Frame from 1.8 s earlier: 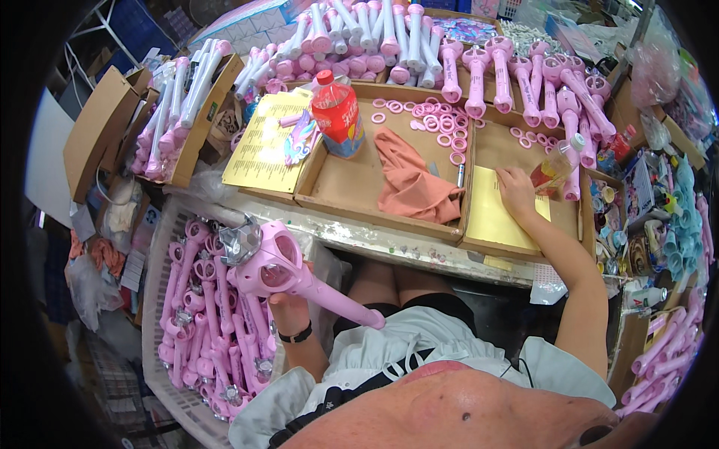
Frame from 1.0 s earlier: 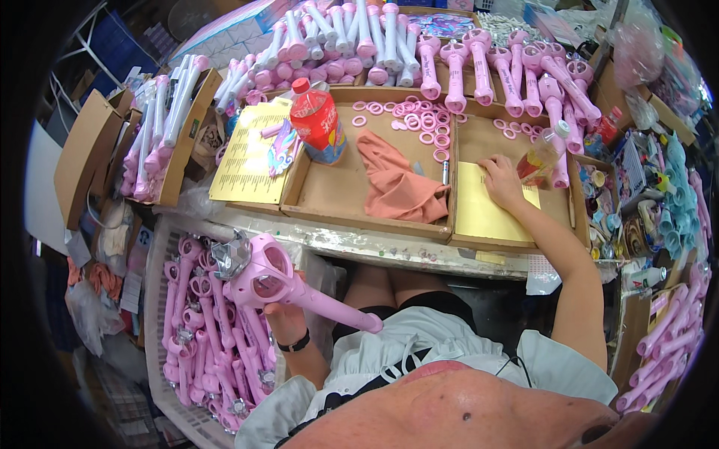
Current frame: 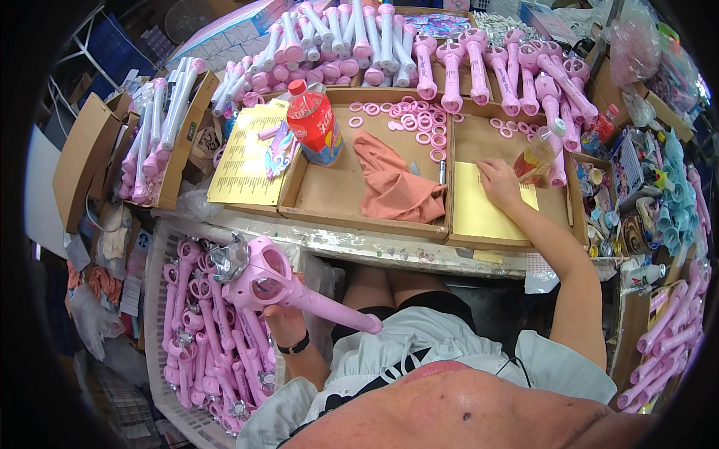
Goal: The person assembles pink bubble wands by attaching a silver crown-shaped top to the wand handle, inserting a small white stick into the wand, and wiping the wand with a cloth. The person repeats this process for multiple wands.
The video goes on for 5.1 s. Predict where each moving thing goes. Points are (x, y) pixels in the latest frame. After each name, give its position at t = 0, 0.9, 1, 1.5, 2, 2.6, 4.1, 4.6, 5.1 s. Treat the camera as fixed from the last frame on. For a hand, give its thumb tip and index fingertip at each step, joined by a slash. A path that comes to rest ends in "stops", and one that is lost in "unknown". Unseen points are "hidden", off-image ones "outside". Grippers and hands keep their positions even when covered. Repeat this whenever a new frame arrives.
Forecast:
pink bubble wand with silver crown: (294, 292) (293, 292) (294, 292) (286, 297) (317, 262) (319, 272) (327, 278) (318, 284) (308, 282)
clear sticker with black text: hidden hidden hidden hidden hidden (392, 241) (433, 187) (435, 206) hidden
left hand: (263, 317)/(270, 269) (265, 315)/(266, 266) (265, 317)/(267, 266) (252, 331)/(254, 272) (247, 303)/(264, 261) (274, 290)/(300, 251) (270, 289)/(303, 263) (306, 298)/(291, 259) (282, 296)/(296, 255)
right hand: (482, 171)/(480, 165) (474, 177)/(491, 167) (474, 177)/(491, 166) (483, 164)/(498, 147) (488, 155)/(494, 136) (413, 237)/(416, 232) (462, 211)/(451, 192) (456, 232)/(449, 208) (440, 255)/(436, 231)

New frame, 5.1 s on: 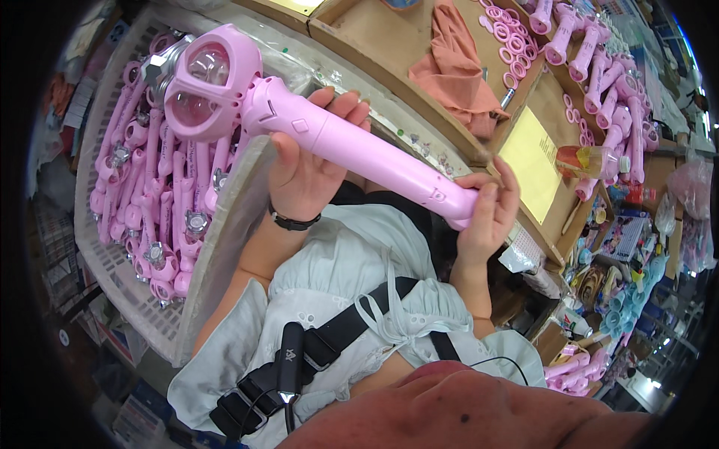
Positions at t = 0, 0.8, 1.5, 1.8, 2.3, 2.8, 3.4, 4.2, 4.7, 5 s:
pink bubble wand with silver crown: (315, 130) (341, 122) (341, 125) (341, 139) (313, 111) (321, 72) (301, 85) (302, 64) (384, 74) (367, 86)
salmon cloth: (455, 72) (455, 72) (455, 72) (455, 72) (455, 72) (455, 72) (490, 2) (465, 28) stops
thin metal blade: (492, 78) (492, 78) (492, 78) (492, 78) (492, 78) (492, 78) (492, 78) hidden hidden (530, 186)
left hand: (271, 136)/(316, 85) (291, 115)/(376, 86) (292, 117)/(370, 91) (294, 115)/(365, 89) (243, 84)/(328, 40) (374, 168)/(373, 140) (352, 173)/(357, 143) (351, 166)/(357, 136) (372, 141)/(399, 147) (360, 148)/(393, 153)
right hand: (485, 186)/(492, 158) (431, 136)/(452, 123) (407, 135)/(449, 111) (413, 135)/(455, 115) (374, 227)/(373, 181) (405, 196)/(409, 155) (514, 28)/(519, 15) (595, 162)/(622, 177) (509, 187)/(509, 201) (527, 196)/(526, 189)

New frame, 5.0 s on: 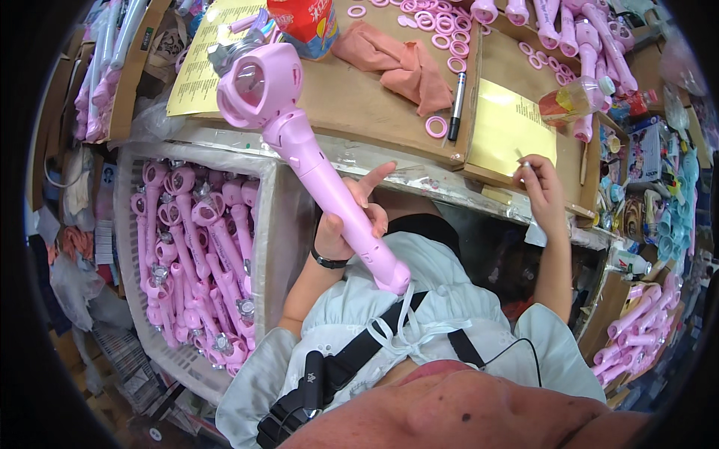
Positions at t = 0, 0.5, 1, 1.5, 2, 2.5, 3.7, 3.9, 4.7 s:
pink bubble wand with silver crown: (309, 161) (327, 168) (393, 163) (398, 160) stops
thin metal blade: (521, 159) (460, 179) (546, 219) (541, 243) (540, 245) (515, 228) stops
left hand: (325, 218)/(362, 202) (343, 229)/(375, 213) (397, 209)/(410, 201) (395, 251)/(411, 235) (393, 241)/(409, 228) stops
right hand: (519, 173)/(517, 165) (433, 189)/(436, 177) (533, 213)/(529, 222) (535, 235)/(531, 246) (532, 240)/(527, 252) (504, 223)/(500, 235) (505, 223)/(500, 232) (502, 223)/(498, 233) (503, 224)/(493, 234)

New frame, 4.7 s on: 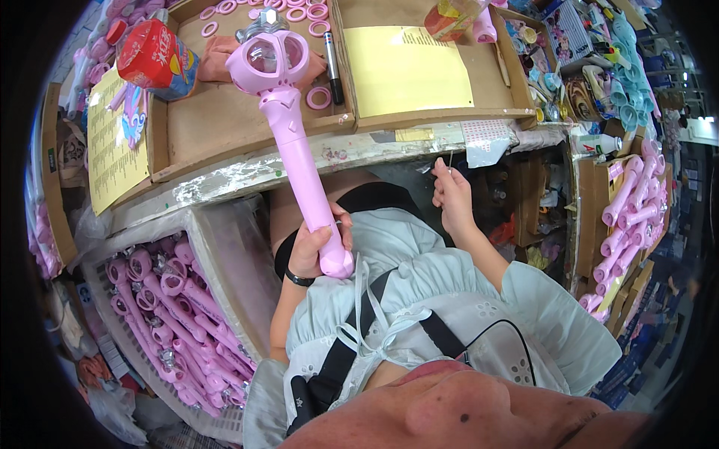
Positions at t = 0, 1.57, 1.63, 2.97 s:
left hand: (326, 231)/(340, 210) (352, 203)/(363, 195) (369, 212)/(374, 202) (396, 172)/(403, 163)

